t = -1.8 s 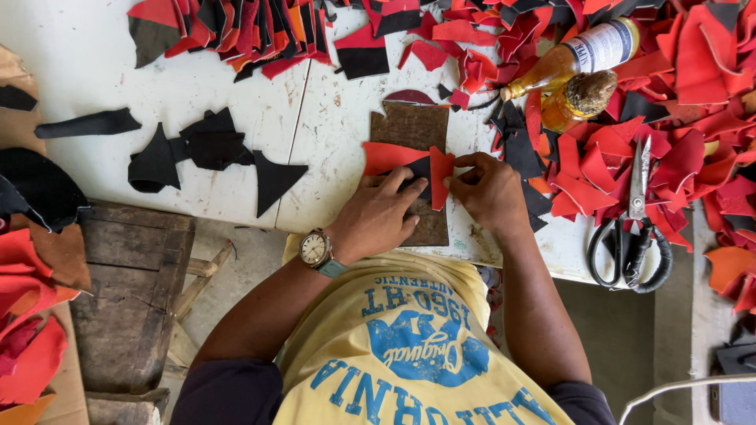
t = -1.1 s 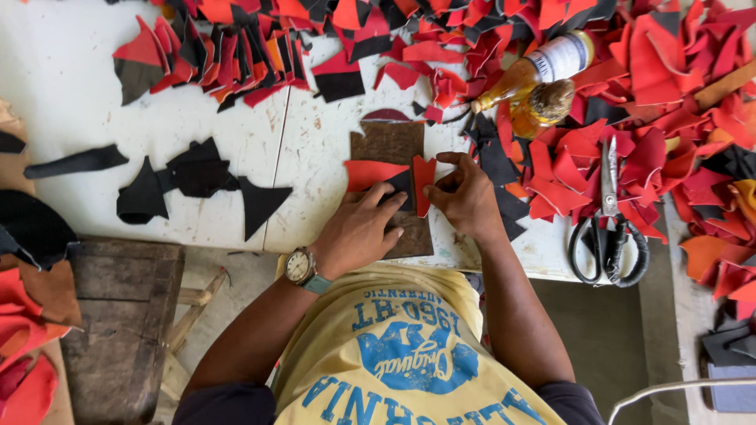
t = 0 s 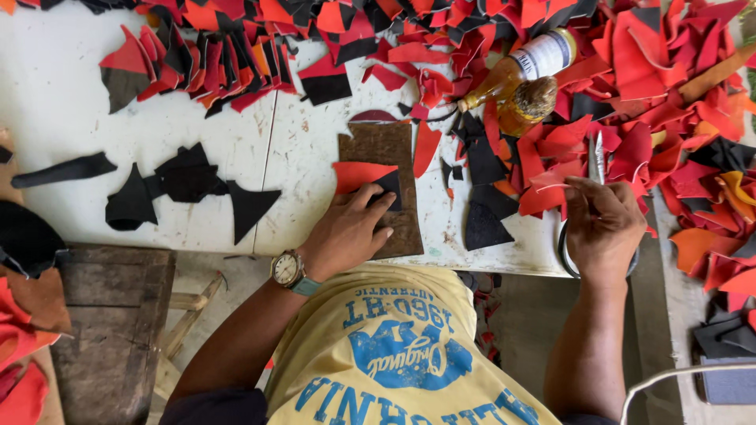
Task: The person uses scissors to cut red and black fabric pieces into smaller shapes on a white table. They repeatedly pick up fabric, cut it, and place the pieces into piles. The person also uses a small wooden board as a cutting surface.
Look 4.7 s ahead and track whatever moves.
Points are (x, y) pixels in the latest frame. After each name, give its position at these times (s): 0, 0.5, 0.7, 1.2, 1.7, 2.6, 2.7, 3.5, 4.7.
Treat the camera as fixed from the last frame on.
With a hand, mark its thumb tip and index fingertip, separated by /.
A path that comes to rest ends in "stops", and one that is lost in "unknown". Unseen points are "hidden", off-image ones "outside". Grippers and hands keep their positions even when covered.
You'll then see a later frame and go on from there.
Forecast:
narrow orange-red fabric scrap: (425, 146) (425, 146) (425, 146) (425, 146) (425, 146) (425, 146) (425, 129) (434, 118) (434, 118)
red triangular fabric scrap: (552, 187) (411, 188) (406, 187) (407, 183) (402, 174) (407, 181) (408, 181) (405, 180) (403, 175)
left hand: (389, 232)/(390, 196) (386, 230)/(388, 197) (385, 221)/(391, 194) (382, 219)/(400, 195) (375, 216)/(396, 190) (379, 211)/(396, 191) (380, 212)/(396, 192) (393, 231)/(384, 198) (392, 228)/(385, 188)
right hand: (566, 188)/(567, 181) (427, 190)/(420, 181) (422, 187)/(415, 180) (410, 223)/(413, 195) (407, 210)/(404, 176) (429, 186)/(417, 164) (431, 166)/(422, 140) (409, 194)/(402, 168) (407, 191)/(402, 164)

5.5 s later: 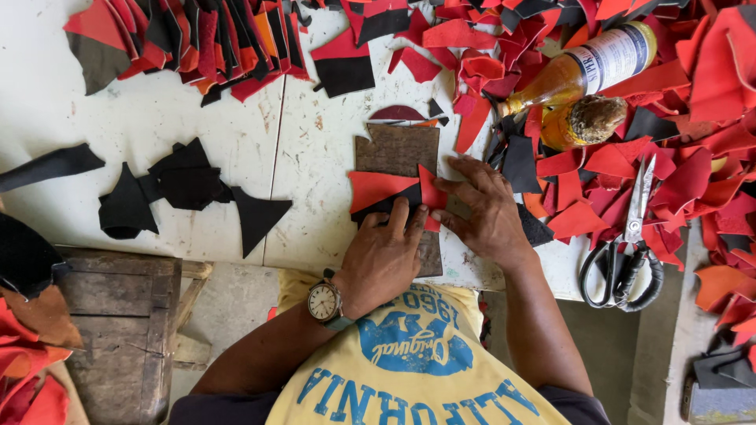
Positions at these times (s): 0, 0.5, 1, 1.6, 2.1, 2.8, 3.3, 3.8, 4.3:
orange-red and black fabric patch: (387, 195) (394, 197) (397, 206) (391, 189) (73, 93) (82, 65) (77, 73) stops
red triangular fabric scrap: (431, 197) (431, 199) (448, 159) (381, 169) hidden hidden hidden hidden hidden
small brown board: (398, 198) (398, 198) (409, 218) (411, 229) (400, 218) (403, 210) stops
crimson and black fabric patch: hidden hidden hidden hidden hidden hidden hidden outside (370, 210)
left hand: (415, 252)/(421, 208) (405, 225)/(408, 179) (401, 207)/(387, 195) (385, 201)/(381, 171) (68, 93)/(50, 60) (42, 6)/outside outside outside (391, 183)/(404, 179)
right hand: (434, 218)/(440, 182) (434, 223)/(436, 189) (463, 188)/(453, 165) (423, 208)/(408, 175) (428, 230)/(431, 197) (438, 236)/(436, 214) (469, 249)/(468, 234) (557, 285)/(566, 264) (598, 281)/(645, 277)

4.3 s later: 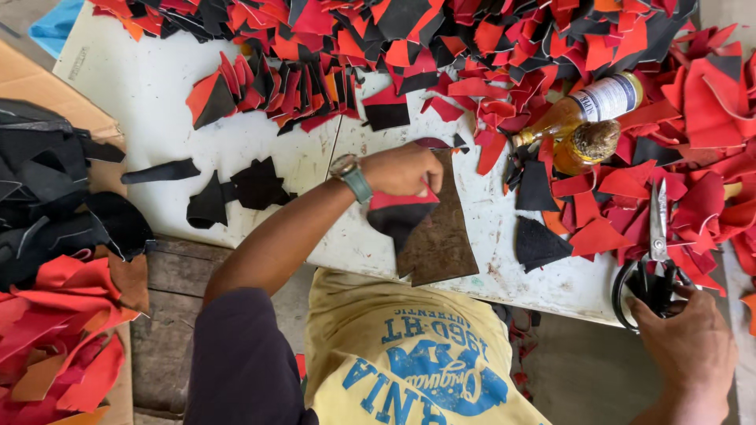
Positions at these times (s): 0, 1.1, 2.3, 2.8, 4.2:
crimson and black fabric patch: (402, 213) (460, 216) (469, 199) (472, 196) (463, 133)
black-handled scissors: (658, 256) (649, 252) (584, 195) (581, 195) (514, 199)
left hand: (420, 189)/(432, 187) (447, 191)/(467, 159) (430, 172)/(438, 158) (440, 181)/(461, 164) (492, 160)/(489, 143)
right hand: (629, 300)/(681, 298) (587, 281)/(598, 269) (511, 214)/(534, 201) (502, 215)/(522, 207) (483, 233)/(486, 224)

